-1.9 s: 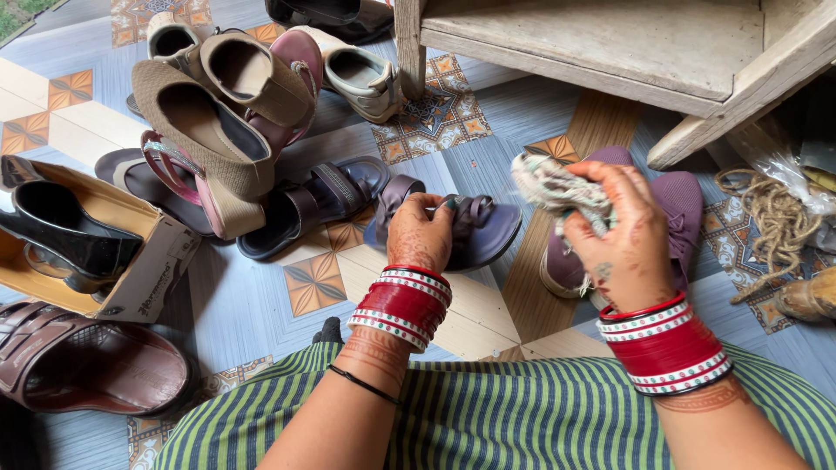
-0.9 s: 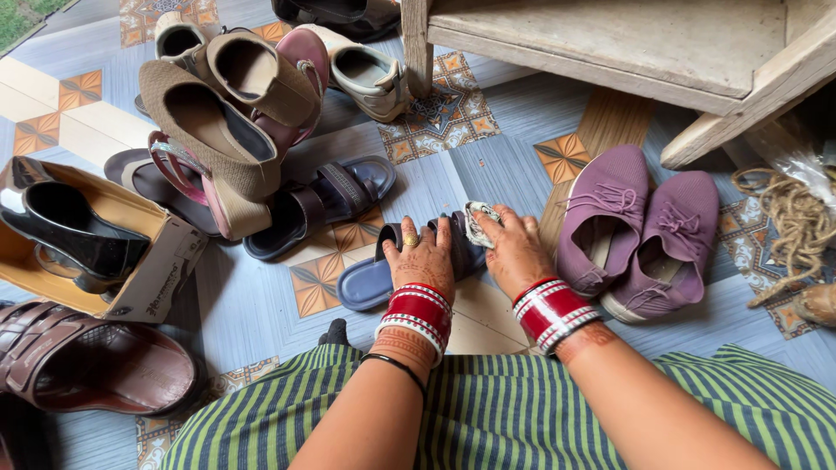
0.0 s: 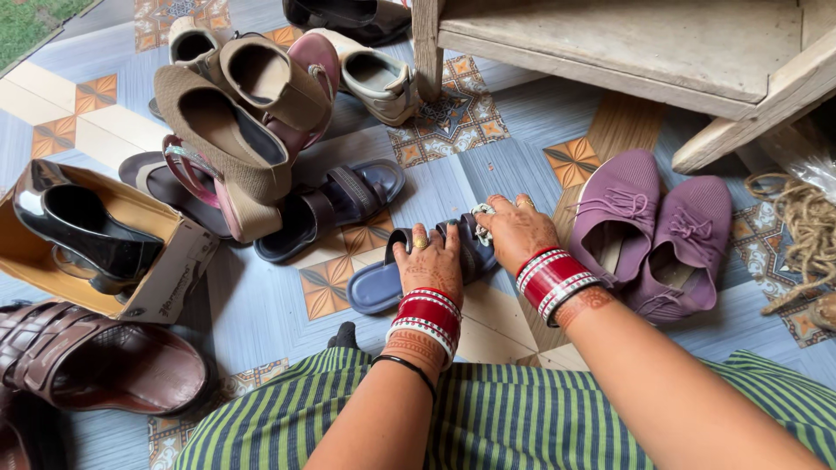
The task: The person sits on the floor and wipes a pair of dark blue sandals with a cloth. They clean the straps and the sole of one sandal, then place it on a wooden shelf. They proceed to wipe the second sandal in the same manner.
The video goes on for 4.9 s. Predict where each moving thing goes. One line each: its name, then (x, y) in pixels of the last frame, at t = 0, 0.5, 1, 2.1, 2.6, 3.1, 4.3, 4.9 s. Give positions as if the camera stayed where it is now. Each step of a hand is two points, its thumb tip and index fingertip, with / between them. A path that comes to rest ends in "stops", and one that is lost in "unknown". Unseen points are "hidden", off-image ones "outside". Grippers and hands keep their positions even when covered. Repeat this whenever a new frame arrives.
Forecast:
dark blue sandal: (425, 264) (421, 260) (422, 260) (426, 265) (425, 267) (433, 259) (455, 213) (465, 212)
off-white cleaning cloth: (483, 222) (491, 230) (491, 225) (486, 226) (494, 234) (520, 251) (493, 241) (485, 264)
left hand: (446, 268)/(447, 222) (444, 281)/(444, 219) (443, 265)/(442, 217) (446, 267)/(448, 220) (442, 265)/(443, 219) (418, 235)/(376, 228) (414, 190)/(439, 186) (417, 186)/(441, 181)
right hand: (502, 233)/(478, 220) (511, 250)/(492, 231) (497, 245)/(494, 225) (504, 240)/(474, 222) (494, 260)/(496, 237) (526, 273)/(520, 236) (520, 268)/(494, 231) (492, 297)/(482, 245)

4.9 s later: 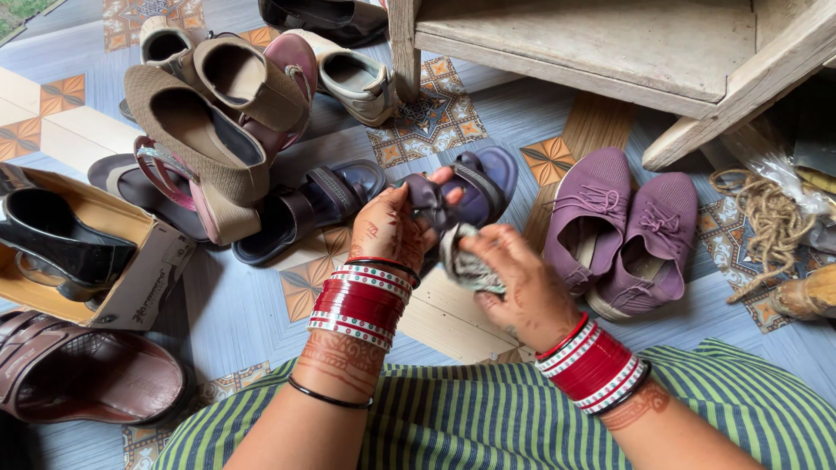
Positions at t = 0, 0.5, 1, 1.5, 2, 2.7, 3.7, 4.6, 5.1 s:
dark blue sandal: (449, 209) (460, 251) (475, 277) (474, 272) (477, 273) (420, 263) (420, 268) (457, 227) (427, 249)
off-white cleaning cloth: (469, 260) (504, 223) (492, 239) (495, 228) (506, 221) (525, 212) (522, 210) (477, 232) (503, 234)
left hand: (401, 184)/(425, 178) (453, 183)/(470, 232) (450, 178)/(470, 244) (442, 171)/(472, 231) (443, 168)/(472, 237) (446, 208)/(438, 239) (451, 255)/(454, 249) (413, 172)/(468, 204) (432, 196)/(438, 220)
right hand: (476, 293)/(465, 242) (529, 251)/(501, 210) (522, 265)/(491, 228) (517, 254)/(496, 216) (514, 243)/(497, 207) (533, 230)/(520, 188) (529, 234)/(520, 186) (502, 265)/(474, 225) (522, 259)/(511, 220)

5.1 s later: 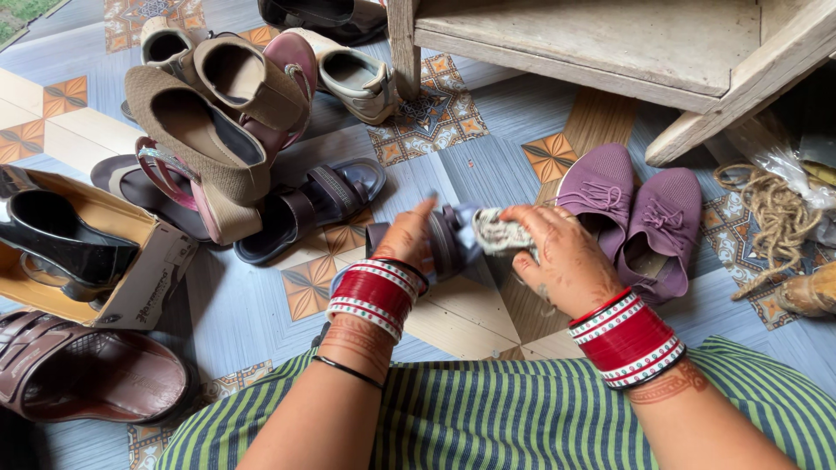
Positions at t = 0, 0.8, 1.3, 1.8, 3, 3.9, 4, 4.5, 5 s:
dark blue sandal: (425, 248) (396, 266) stops
off-white cleaning cloth: (500, 232) (471, 258) (470, 254) (460, 268) (487, 296) (471, 233) (471, 246) (456, 268) (459, 264)
left hand: (429, 195)/(435, 219) (431, 292)/(432, 225) (426, 290)/(432, 228) (428, 285)/(433, 226) (422, 275)/(431, 228) stops
right hand: (519, 258)/(507, 219) (497, 277)/(465, 259) (498, 271)/(469, 247) (478, 279)/(456, 260) (503, 297)/(467, 289) (491, 258)/(475, 220) (494, 268)/(474, 237) (480, 282)/(451, 255) (472, 289)/(442, 251)

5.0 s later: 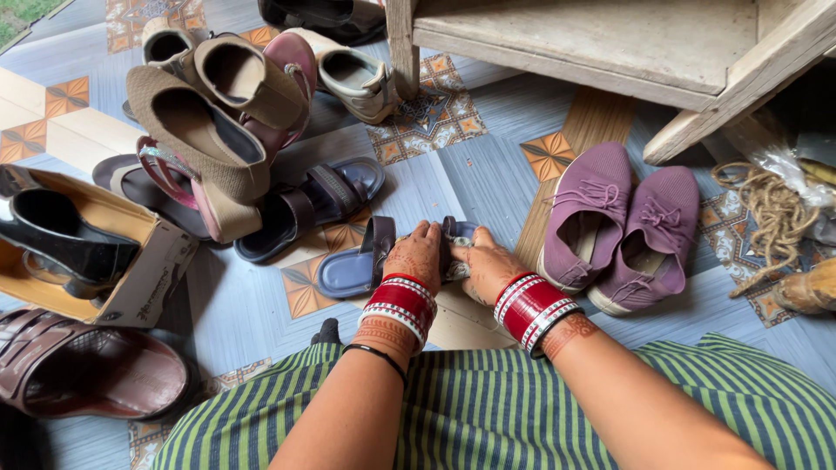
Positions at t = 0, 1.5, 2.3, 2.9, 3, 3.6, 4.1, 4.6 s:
dark blue sandal: (400, 260) (400, 261) (430, 249) (431, 250) (432, 254) (430, 235) (428, 225) (427, 244)
off-white cleaning cloth: (460, 262) (479, 282) (497, 254) (480, 295) (491, 275) (472, 279) (457, 268) (457, 265)
left hand: (426, 275)/(433, 225) (423, 274)/(429, 222) (412, 212)/(446, 230) (383, 210)/(442, 231) (383, 214)/(441, 234) (384, 199)/(444, 219) (388, 191)/(445, 212) (413, 193)/(457, 221)
right hand: (473, 287)/(443, 249) (498, 294)/(472, 271) (523, 282)/(499, 235) (507, 313)/(468, 288) (517, 299)/(481, 260) (496, 302)/(463, 274) (483, 303)/(453, 264) (485, 293)/(468, 269)

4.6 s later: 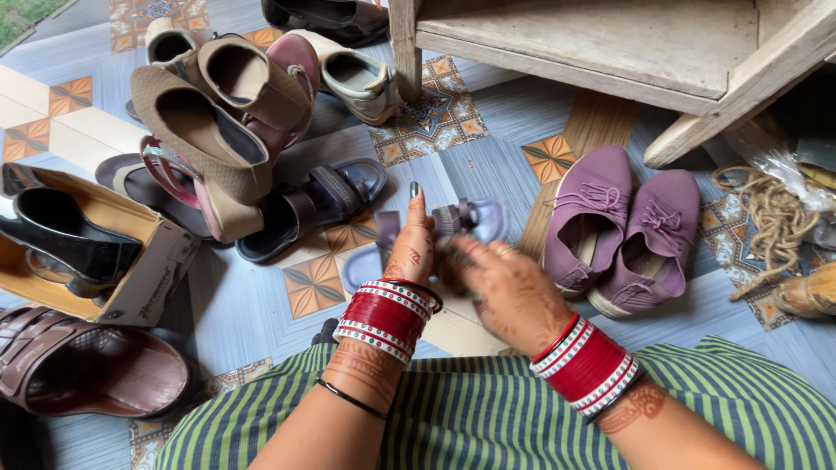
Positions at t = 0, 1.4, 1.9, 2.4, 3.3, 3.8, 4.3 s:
dark blue sandal: (425, 243) (464, 242) (457, 233) stops
off-white cleaning cloth: (453, 264) (488, 233) (521, 221) (505, 241) (508, 220) (505, 225) (495, 261)
left hand: (411, 192)/(455, 220) (425, 185)/(454, 216) (422, 180)/(454, 213) (448, 191)/(456, 201) (446, 195)/(450, 204) stops
right hand: (481, 292)/(465, 268) (527, 257)/(478, 206) (550, 248)/(507, 196) (535, 264)/(498, 217) (536, 242)/(495, 205) (533, 243)/(497, 213) (534, 281)/(488, 251)

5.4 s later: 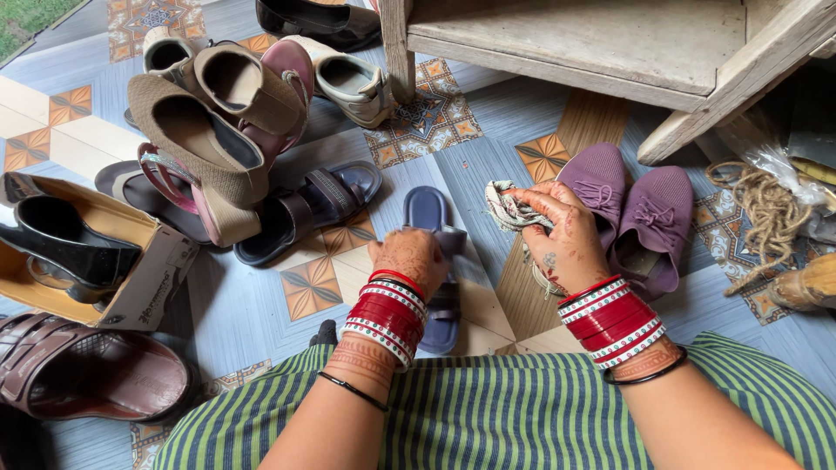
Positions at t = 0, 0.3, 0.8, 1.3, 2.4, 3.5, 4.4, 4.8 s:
dark blue sandal: (435, 269) (435, 267) (450, 262) (456, 256) (440, 232) (430, 246) (437, 239) (440, 252)
off-white cleaning cloth: (515, 209) (510, 210) (505, 211) (487, 240) (503, 265) (496, 203) (457, 254) (460, 230)
left hand: (445, 268)/(436, 260) (455, 270)/(445, 219) (458, 251)/(448, 237) (449, 226)/(446, 222) (434, 213)/(423, 206) (420, 203)/(441, 213) (418, 200)/(446, 218) (427, 203)/(437, 224)
right hand: (527, 225)/(511, 194) (524, 229)/(505, 195) (518, 232)/(499, 194) (497, 265)/(476, 228) (525, 281)/(490, 256) (511, 236)/(495, 181) (486, 278)/(451, 250) (498, 254)/(454, 220)

